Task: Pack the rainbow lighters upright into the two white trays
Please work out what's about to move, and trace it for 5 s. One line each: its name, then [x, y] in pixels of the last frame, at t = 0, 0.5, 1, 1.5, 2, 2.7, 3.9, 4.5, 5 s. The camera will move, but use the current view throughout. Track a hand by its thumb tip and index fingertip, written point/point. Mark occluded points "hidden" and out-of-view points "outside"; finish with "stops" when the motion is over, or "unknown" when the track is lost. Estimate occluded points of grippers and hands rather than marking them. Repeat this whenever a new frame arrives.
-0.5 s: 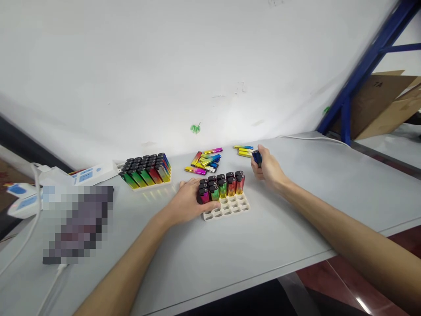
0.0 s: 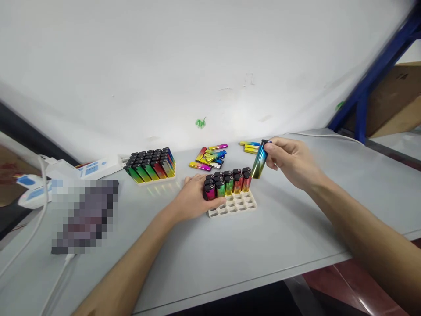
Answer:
blue and gold lighter: [260, 159] [230, 191] stops
silver and gold lighter: [251, 151] [251, 151] [251, 151] [256, 151] [257, 152] [264, 153] [268, 153] [255, 177] [241, 188]
right hand: [264, 147]/[267, 158] [236, 192]/[233, 184] [250, 166]/[246, 167] [263, 156]/[266, 152] [261, 150]/[264, 151] [260, 142]/[264, 152] [266, 141]/[268, 158] [258, 170]/[257, 163] [244, 189]/[241, 180]

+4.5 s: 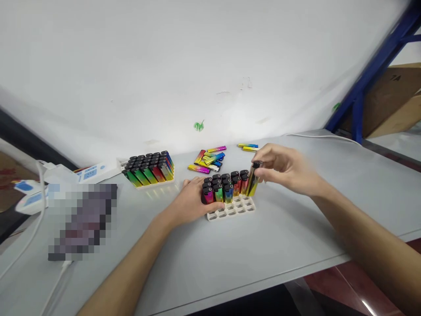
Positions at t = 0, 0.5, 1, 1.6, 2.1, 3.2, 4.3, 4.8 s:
silver and gold lighter: [252, 180] [239, 191] stops
silver and gold lighter: [250, 149] [250, 149] [250, 149] [250, 149] [248, 155] [264, 156] [264, 158] [262, 180]
right hand: [255, 173]/[254, 166] [242, 193]/[239, 184] [245, 181]/[244, 176] [260, 156]/[262, 149] [255, 158]/[254, 156] [261, 141]/[262, 161] [260, 144]/[263, 163] [261, 169]/[261, 169]

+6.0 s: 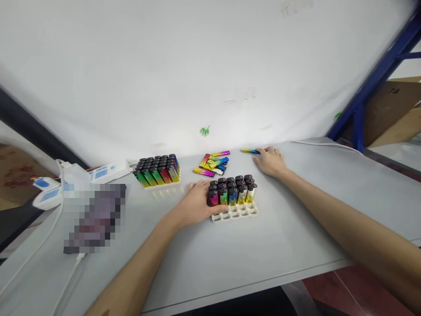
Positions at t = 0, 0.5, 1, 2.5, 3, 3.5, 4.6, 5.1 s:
blue and gold lighter: [251, 151] [261, 161] [255, 166] [255, 166] [255, 171] [219, 206] [215, 201] [215, 201]
magenta and gold lighter: [220, 154] [220, 154] [220, 154] [220, 154] [220, 154] [220, 154] [233, 154] [259, 167]
right hand: [256, 157]/[258, 149] [263, 146]/[263, 152] [248, 157]/[245, 157] [255, 154]/[251, 170] [258, 164]/[259, 157] [219, 208]/[219, 200] [237, 157]/[238, 156] [257, 154]/[257, 172]

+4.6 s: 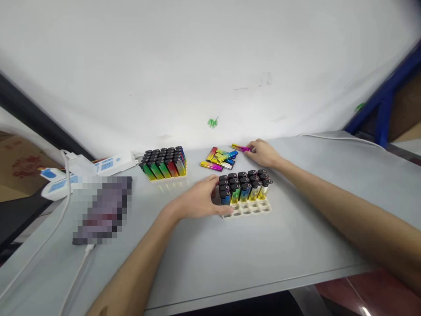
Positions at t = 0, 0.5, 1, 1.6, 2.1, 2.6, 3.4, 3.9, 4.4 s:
magenta and gold lighter: [241, 147] [271, 161] [269, 163] [270, 164] [280, 154] [240, 196] [231, 191] stops
blue and gold lighter: [229, 154] [229, 154] [229, 154] [229, 154] [229, 154] [229, 154] [228, 155] [254, 146] [277, 158]
left hand: [235, 212]/[232, 185] [236, 209]/[231, 183] [237, 208]/[230, 187] [238, 209]/[231, 187] [236, 208]/[231, 186] [240, 211]/[235, 187] [242, 210]/[226, 165] [242, 213]/[231, 168] [239, 206]/[230, 169]
right hand: [246, 151]/[246, 150] [270, 146]/[270, 166] [267, 153]/[274, 171] [267, 153]/[274, 169] [280, 144]/[280, 153] [244, 207]/[243, 198] [241, 158]/[230, 152] [254, 142]/[254, 147] [274, 148]/[280, 167]

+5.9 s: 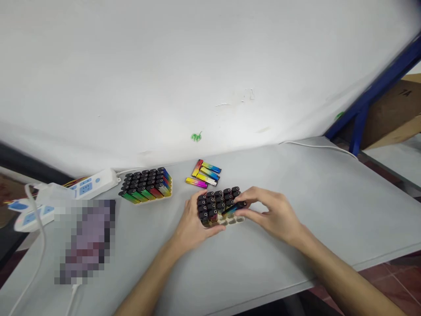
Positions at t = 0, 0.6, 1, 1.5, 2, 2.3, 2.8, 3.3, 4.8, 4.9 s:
blue and gold lighter: [234, 207] [220, 216] stops
silver and gold lighter: [207, 178] [207, 178] [207, 178] [228, 184] [258, 179] [257, 181] [255, 181] [252, 182] [230, 212] [230, 212]
left hand: [221, 227]/[205, 192] [224, 220]/[206, 189] [222, 225]/[210, 194] [221, 225]/[211, 195] [220, 223]/[209, 196] [218, 218]/[208, 193] [219, 219]/[204, 187] [219, 217]/[204, 188] [218, 225]/[204, 186] [218, 224]/[204, 186]
right hand: [239, 214]/[236, 202] [235, 211]/[230, 206] [226, 185]/[218, 180] [238, 187]/[240, 186] [258, 166]/[255, 185] [254, 172]/[257, 190] [253, 171]/[256, 189] [250, 176]/[247, 185] [238, 182]/[237, 185] [231, 172]/[229, 174]

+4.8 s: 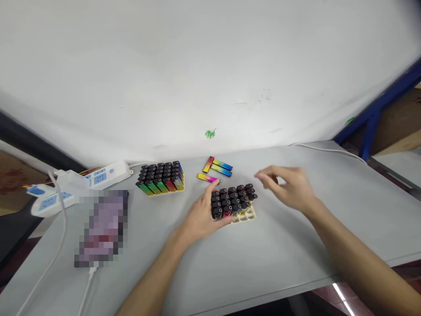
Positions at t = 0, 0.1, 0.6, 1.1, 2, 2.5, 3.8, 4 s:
blue and gold lighter: [221, 169] [221, 169] [221, 169] [237, 182] [277, 177] [273, 180] [258, 201] [254, 204]
right hand: [255, 177]/[253, 180] [246, 168]/[243, 170] [234, 183]/[228, 176] [251, 189]/[245, 184] [278, 164]/[275, 181] [273, 166]/[271, 184] [263, 206]/[263, 200] [259, 208]/[261, 203]

